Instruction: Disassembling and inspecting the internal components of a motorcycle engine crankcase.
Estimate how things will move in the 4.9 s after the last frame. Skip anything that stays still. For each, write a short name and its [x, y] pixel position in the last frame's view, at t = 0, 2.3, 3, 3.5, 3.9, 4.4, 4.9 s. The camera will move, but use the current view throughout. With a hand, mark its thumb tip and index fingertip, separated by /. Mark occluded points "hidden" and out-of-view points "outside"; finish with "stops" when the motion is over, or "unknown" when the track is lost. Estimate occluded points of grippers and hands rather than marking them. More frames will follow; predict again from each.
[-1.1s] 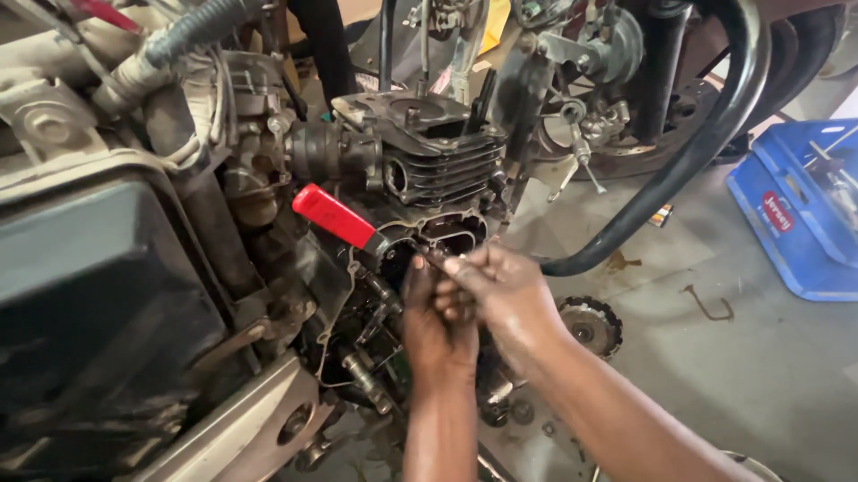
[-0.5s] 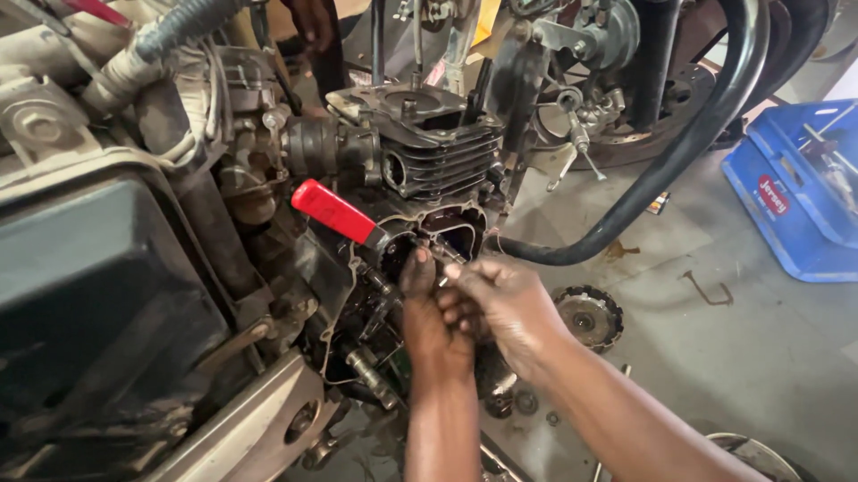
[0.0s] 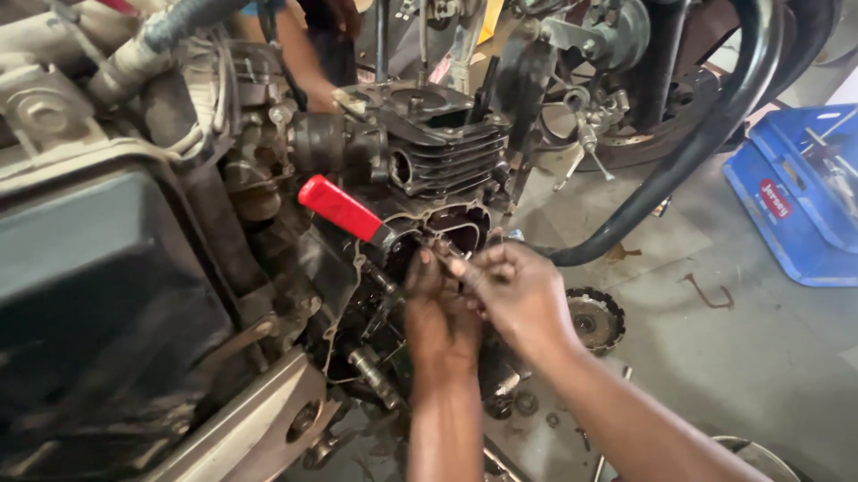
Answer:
left hand: [423, 255]/[432, 249] [395, 249]/[402, 247] [405, 253]/[412, 251] [410, 251]/[411, 249] [410, 256]/[413, 247] [402, 265]/[403, 255] [407, 274]/[397, 245]

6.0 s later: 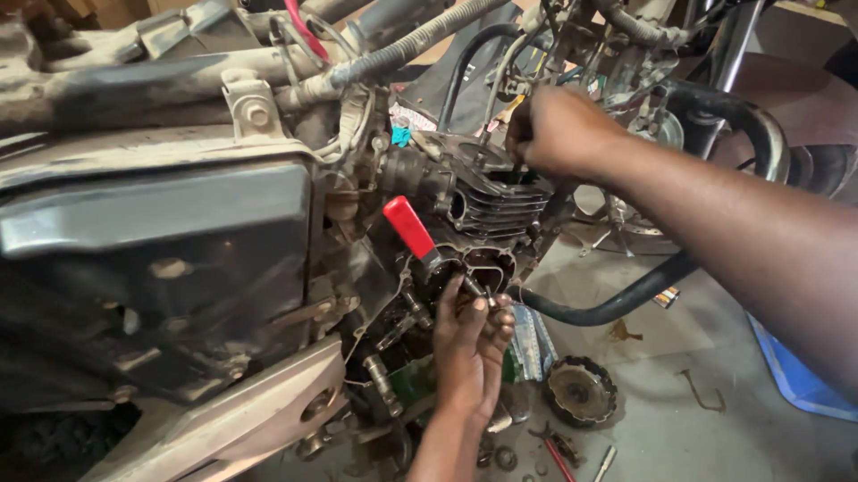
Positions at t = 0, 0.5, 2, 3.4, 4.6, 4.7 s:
left hand: [482, 300]/[463, 274] [474, 300]/[462, 275] [480, 303]/[462, 273] [453, 274]/[452, 275] [452, 276]/[441, 283] [449, 276]/[441, 287]
right hand: [524, 149]/[520, 136] [527, 151]/[527, 139] [530, 158]/[535, 146] [537, 158]/[532, 153] [499, 163]/[513, 154] [499, 164]/[516, 153]

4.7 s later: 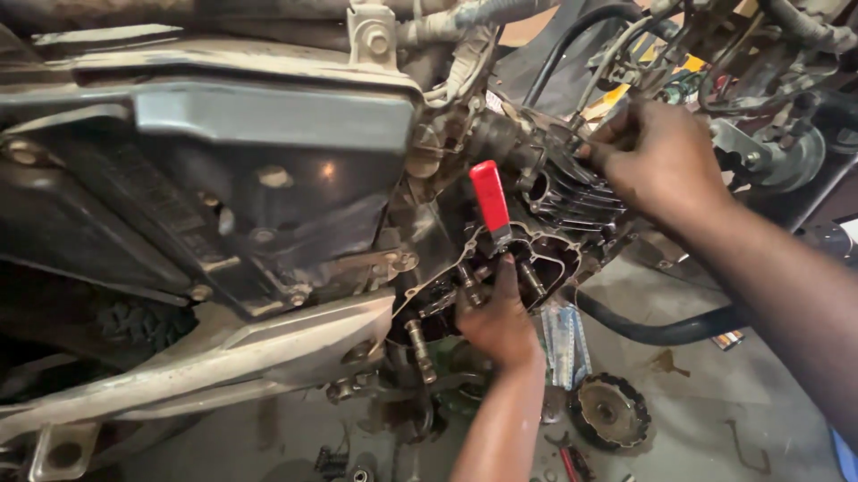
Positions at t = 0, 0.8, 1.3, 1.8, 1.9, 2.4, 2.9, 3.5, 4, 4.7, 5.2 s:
long black cam chain guide: hidden hidden hidden hidden hidden [599, 161] [584, 148] [620, 148] [618, 134] [645, 134] [661, 97]
left hand: [505, 258]/[494, 268] [505, 259]/[493, 265] [504, 258]/[510, 273] [504, 258]/[506, 264] [505, 255]/[507, 265] [510, 253]/[514, 266] [506, 256]/[506, 261] [514, 232]/[516, 243] [507, 290]/[507, 294] [539, 332]/[548, 323] [485, 364]/[494, 355]
right hand: [588, 151]/[609, 143] [601, 151]/[614, 143] [606, 140]/[624, 130] [616, 142]/[622, 133] [617, 142]/[625, 126] [606, 156]/[603, 141] [604, 149]/[594, 135] [641, 125]/[629, 104] [642, 114]/[631, 105] [690, 56]/[687, 36] [718, 9]/outside

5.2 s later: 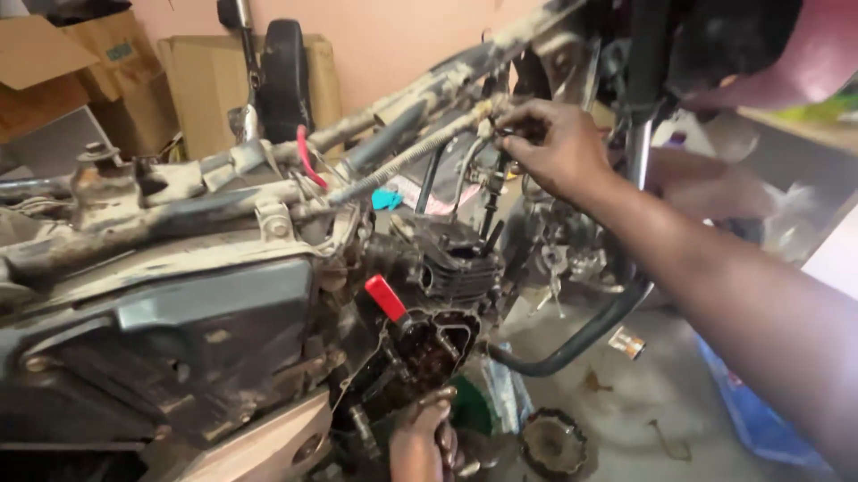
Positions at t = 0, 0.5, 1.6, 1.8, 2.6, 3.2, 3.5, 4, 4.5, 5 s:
long black cam chain guide: [495, 190] [637, 316] [665, 448] [671, 447] [668, 457] [666, 457] [675, 443] [712, 450] [796, 434] hidden
right hand: [507, 140]/[509, 120] [742, 268]/[736, 244] [774, 458]/[754, 423] [778, 463]/[753, 426] [778, 444]/[748, 429] [779, 447]/[761, 436] [801, 453]/[791, 450] outside/[856, 467] outside outside

